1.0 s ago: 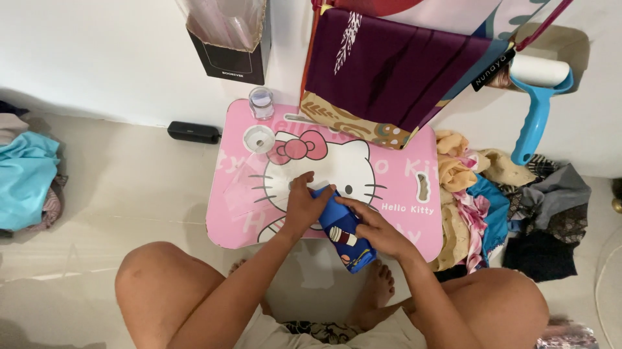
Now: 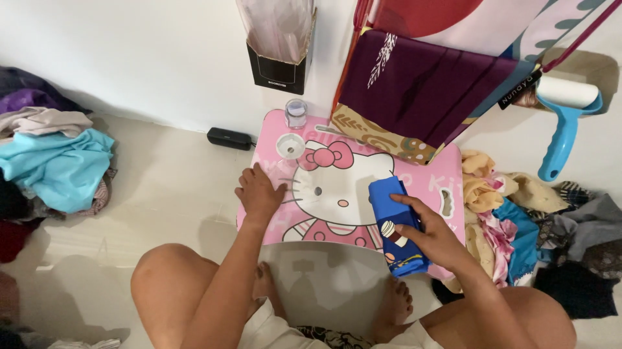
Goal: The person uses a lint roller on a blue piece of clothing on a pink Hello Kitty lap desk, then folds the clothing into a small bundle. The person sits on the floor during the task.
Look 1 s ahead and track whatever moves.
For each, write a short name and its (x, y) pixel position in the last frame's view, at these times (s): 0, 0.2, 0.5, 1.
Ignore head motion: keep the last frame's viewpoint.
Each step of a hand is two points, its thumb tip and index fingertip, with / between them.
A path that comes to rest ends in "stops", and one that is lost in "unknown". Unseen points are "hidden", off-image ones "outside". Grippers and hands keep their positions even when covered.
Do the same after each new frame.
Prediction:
folded blue printed cloth: (398, 227) (391, 236) (373, 233) (369, 233)
clear plastic bag: (292, 184) (293, 186) (323, 191) (331, 205)
left hand: (284, 188)/(256, 167) (279, 185)/(274, 185) (308, 197)/(299, 185) (307, 209)/(309, 212)
right hand: (399, 233)/(392, 200) (390, 241)/(387, 211) (371, 234)/(372, 208) (368, 234)/(367, 208)

